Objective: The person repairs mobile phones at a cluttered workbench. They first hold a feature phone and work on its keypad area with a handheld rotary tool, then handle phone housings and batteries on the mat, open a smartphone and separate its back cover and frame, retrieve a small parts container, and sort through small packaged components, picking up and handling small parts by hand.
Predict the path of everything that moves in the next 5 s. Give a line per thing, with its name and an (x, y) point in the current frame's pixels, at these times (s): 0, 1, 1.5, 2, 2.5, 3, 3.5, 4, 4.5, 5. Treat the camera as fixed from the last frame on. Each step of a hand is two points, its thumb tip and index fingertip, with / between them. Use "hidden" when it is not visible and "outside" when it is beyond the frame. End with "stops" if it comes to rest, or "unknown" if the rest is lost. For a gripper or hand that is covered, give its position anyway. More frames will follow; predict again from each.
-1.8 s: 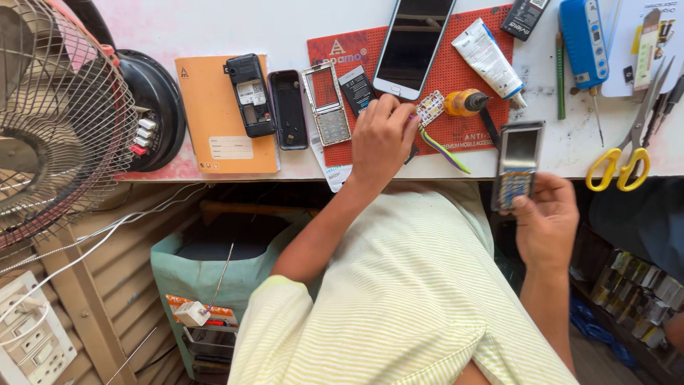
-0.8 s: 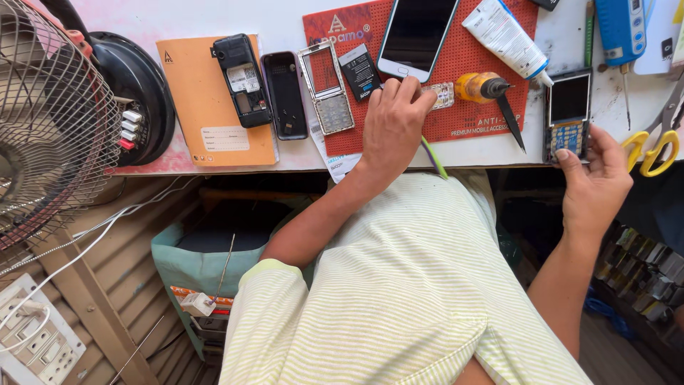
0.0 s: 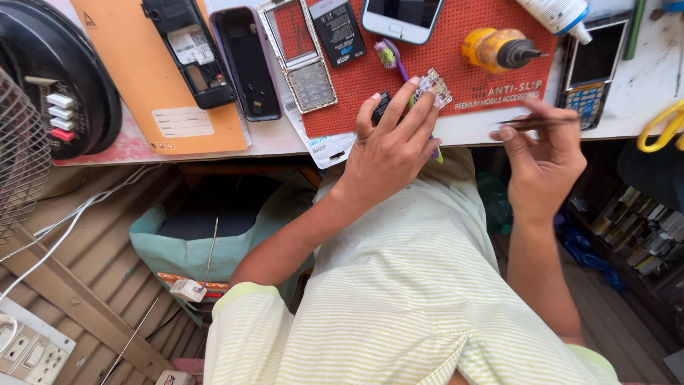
white keypad dome sheet: (432, 90) (436, 87) (436, 87) (437, 104) (420, 101) outside outside stops
black tweezers: (538, 122) (512, 116) (510, 113) (555, 105) (513, 69) outside outside outside outside outside
orange bottle with black nozzle: (497, 50) (497, 50) (497, 50) (497, 50) (477, 34) outside outside outside stops
black phone inner housing: (190, 48) (190, 48) (190, 48) (190, 48) (190, 48) (190, 48) (190, 48) (190, 48) (202, 24) (250, 52)
dark phone back cover: (247, 64) (247, 64) (247, 64) (247, 64) (247, 64) (247, 64) (247, 64) (247, 64) (247, 64) (261, 53)
left hand: (437, 138)/(432, 105) (439, 141)/(436, 103) (441, 138)/(435, 103) (433, 107)/(443, 87) (418, 101)/(432, 90) outside outside (142, 32)/(126, 21) (233, 50)/(158, 23) (275, 82)/(215, 48)
right hand: (503, 128)/(527, 101) (476, 102)/(494, 97) (474, 101)/(489, 97) (504, 92)/(525, 75) (463, 61)/(498, 30) outside outside outside outside (468, 33)/(467, 26)

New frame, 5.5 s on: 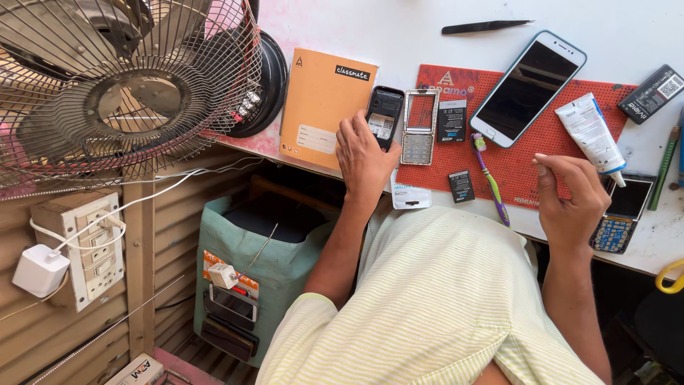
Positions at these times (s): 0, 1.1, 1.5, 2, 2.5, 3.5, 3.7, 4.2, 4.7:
purple and green toothbrush: (491, 180) (491, 180) (491, 180) (488, 187) (558, 178) (544, 202) stops
black phone inner housing: (383, 118) (314, 101) (308, 118) stops
dark phone back cover: (386, 120) (317, 103) (308, 119) stops
left hand: (393, 143)/(362, 112) (336, 124)/(286, 93) (369, 132)/(336, 105) (442, 202)/(442, 183) (396, 172)/(378, 161) (423, 224)/(412, 210) (432, 287)/(450, 258) (425, 298)/(442, 261) (409, 255)/(427, 237)
right hand: (541, 165)/(541, 160) (542, 168)/(543, 163) (543, 185)/(545, 177) (489, 219)/(500, 193) (547, 211)/(563, 199) (479, 266)/(474, 246) (480, 297)/(468, 261) (501, 316)/(486, 274) (569, 279)/(599, 268)

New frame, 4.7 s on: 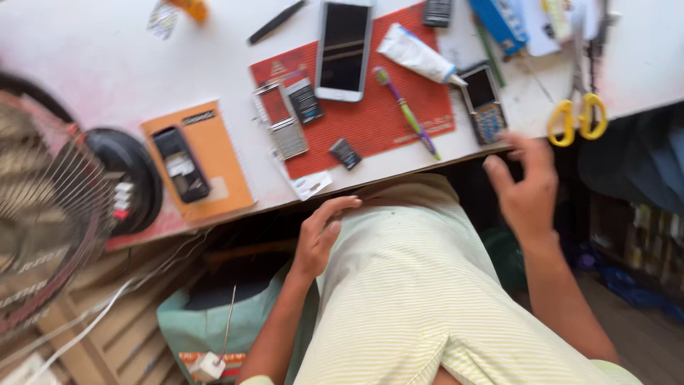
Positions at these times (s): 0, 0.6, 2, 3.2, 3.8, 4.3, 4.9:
feature phone body with blue keypad: (483, 104) (501, 110) (252, 96) (106, 40) stops
silver phone front frame: (281, 121) (281, 121) (252, 88) (106, 35) stops
white and gold smartphone: (344, 49) (344, 49) (344, 49) (351, 36) (362, 61) (365, 58) (389, 82)
blue smartphone case: (345, 50) (345, 50) (345, 50) (353, 35) (365, 60) (366, 58) (391, 80)
left hand: (338, 224)/(352, 201) (378, 192)/(361, 165) (275, 111)/(236, 107) (378, 68)/(320, 28) (392, 81)/(335, 48) (407, 78)/(322, 35) (409, 124)/(344, 41)
right hand: (490, 164)/(505, 139) (496, 142)/(530, 112) (438, 139)/(441, 113) (441, 148)/(445, 120) (400, 132)/(391, 101) (405, 115)/(397, 102) (435, 67)/(424, 44)

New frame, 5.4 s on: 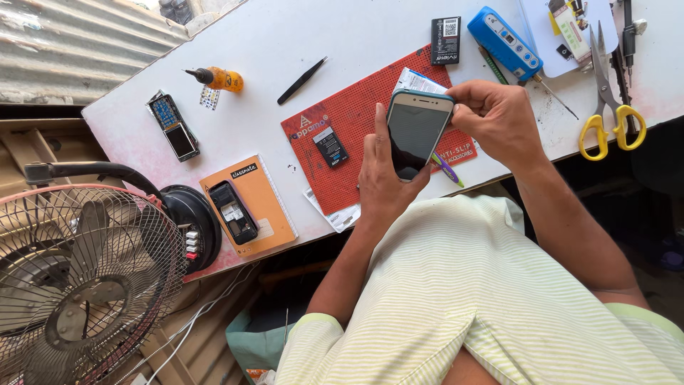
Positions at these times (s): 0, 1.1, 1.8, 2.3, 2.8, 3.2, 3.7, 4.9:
white and gold smartphone: (415, 137) (397, 136) (386, 129) (392, 129) (399, 130) (421, 201) (424, 214) (317, 153)
blue smartphone case: (416, 136) (413, 134) (398, 127) (404, 127) (398, 127) (426, 180) (435, 188) (395, 166)
left hand: (435, 169)/(375, 107) (421, 171)/(373, 109) (415, 156)/(362, 103) (418, 158)/(366, 102) (425, 167)/(363, 104) (423, 231)/(417, 159) (430, 238)/(428, 173) (304, 149)/(310, 119)
right hand: (451, 108)/(442, 96) (417, 153)/(409, 104) (424, 178)/(415, 139) (427, 180)/(412, 148) (438, 167)/(423, 132) (458, 181)/(437, 163) (460, 189)/(445, 184) (413, 143)/(389, 114)

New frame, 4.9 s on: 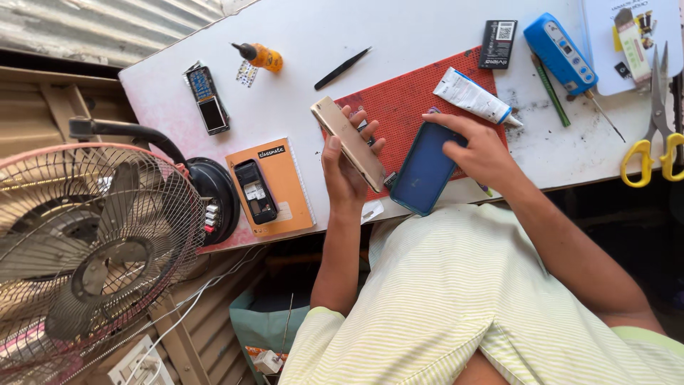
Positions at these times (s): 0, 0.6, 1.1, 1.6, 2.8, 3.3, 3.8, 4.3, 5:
white and gold smartphone: (348, 144) (350, 151) (377, 146) (404, 139) (428, 145) (428, 144) (434, 155) (435, 162) (443, 177)
blue smartphone case: (427, 168) (425, 144) (418, 125) stops
left hand: (336, 139)/(345, 110) (334, 143)/(338, 114) (383, 150)/(333, 108) (416, 151)/(363, 105) (455, 168)/(402, 97) (455, 167)/(402, 96) (459, 178)/(410, 107) (461, 185)/(414, 114) (458, 207)/(428, 130)
right hand: (447, 146)/(427, 114) (424, 116)/(407, 99) (420, 190)/(400, 157) (444, 184)/(431, 151) (449, 136)/(435, 95) (449, 140)/(435, 95) (452, 128)/(444, 110) (457, 126)/(450, 120) (474, 153)/(452, 142)

